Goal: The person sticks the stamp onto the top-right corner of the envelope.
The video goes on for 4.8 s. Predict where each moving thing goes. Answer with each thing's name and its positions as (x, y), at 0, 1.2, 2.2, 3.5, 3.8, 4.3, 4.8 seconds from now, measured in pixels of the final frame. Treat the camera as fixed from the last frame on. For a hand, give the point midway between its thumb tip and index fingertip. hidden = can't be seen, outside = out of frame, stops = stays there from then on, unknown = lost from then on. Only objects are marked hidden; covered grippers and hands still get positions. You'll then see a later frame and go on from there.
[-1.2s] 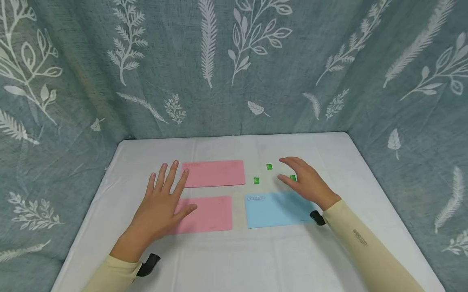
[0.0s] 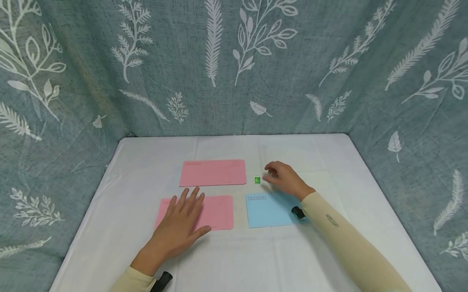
small green postage stamp: (257, 180) (257, 180) (257, 179) (254, 182) (246, 184) (238, 186) (227, 190)
left hand: (199, 208) (200, 213) (204, 222) (208, 221) unknown
right hand: (254, 174) (249, 180) (249, 176) (246, 177) (240, 179) (231, 182) (221, 185)

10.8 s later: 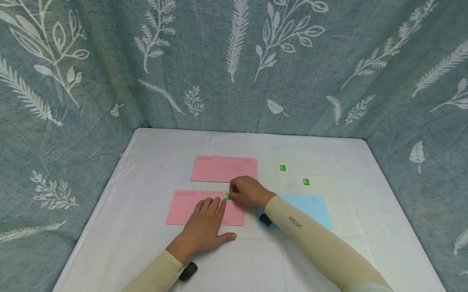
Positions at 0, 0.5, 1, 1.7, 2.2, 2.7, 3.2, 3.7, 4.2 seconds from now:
left hand: (221, 215) (221, 216) (221, 216) (220, 213) (218, 182) (227, 174) (227, 177) stops
right hand: (222, 194) (222, 193) (222, 193) (221, 190) (223, 188) (220, 184) (221, 187) (231, 188) (253, 169)

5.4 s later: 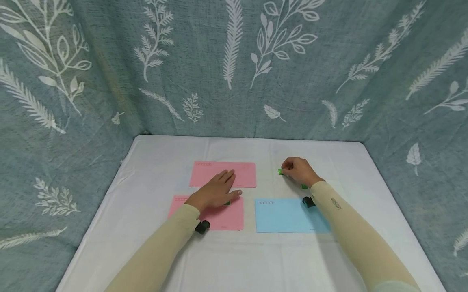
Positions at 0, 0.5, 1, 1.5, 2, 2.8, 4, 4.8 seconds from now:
small green postage stamp: (281, 171) (281, 172) (281, 172) (281, 171) (280, 171) (270, 169) (251, 166) (243, 165)
right hand: (271, 170) (271, 171) (272, 170) (272, 168) (271, 167) (260, 163) (244, 162) (236, 161)

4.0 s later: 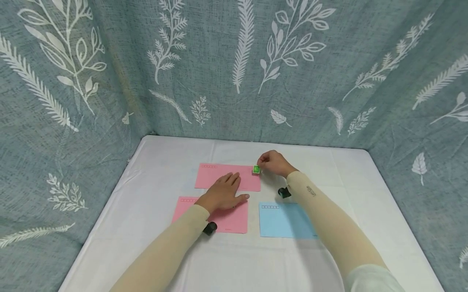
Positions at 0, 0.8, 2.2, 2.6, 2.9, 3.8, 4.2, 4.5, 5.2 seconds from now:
small green postage stamp: (257, 170) (248, 168) (246, 169) stops
right hand: (249, 165) (242, 163) (238, 165) stops

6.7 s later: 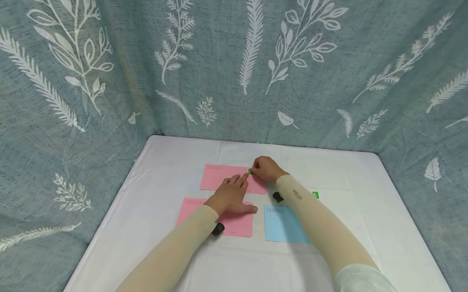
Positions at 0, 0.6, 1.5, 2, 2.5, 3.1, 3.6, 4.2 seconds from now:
right hand: (243, 170) (244, 167) (245, 168) (250, 175) (264, 179) (287, 179) (305, 176) (311, 179)

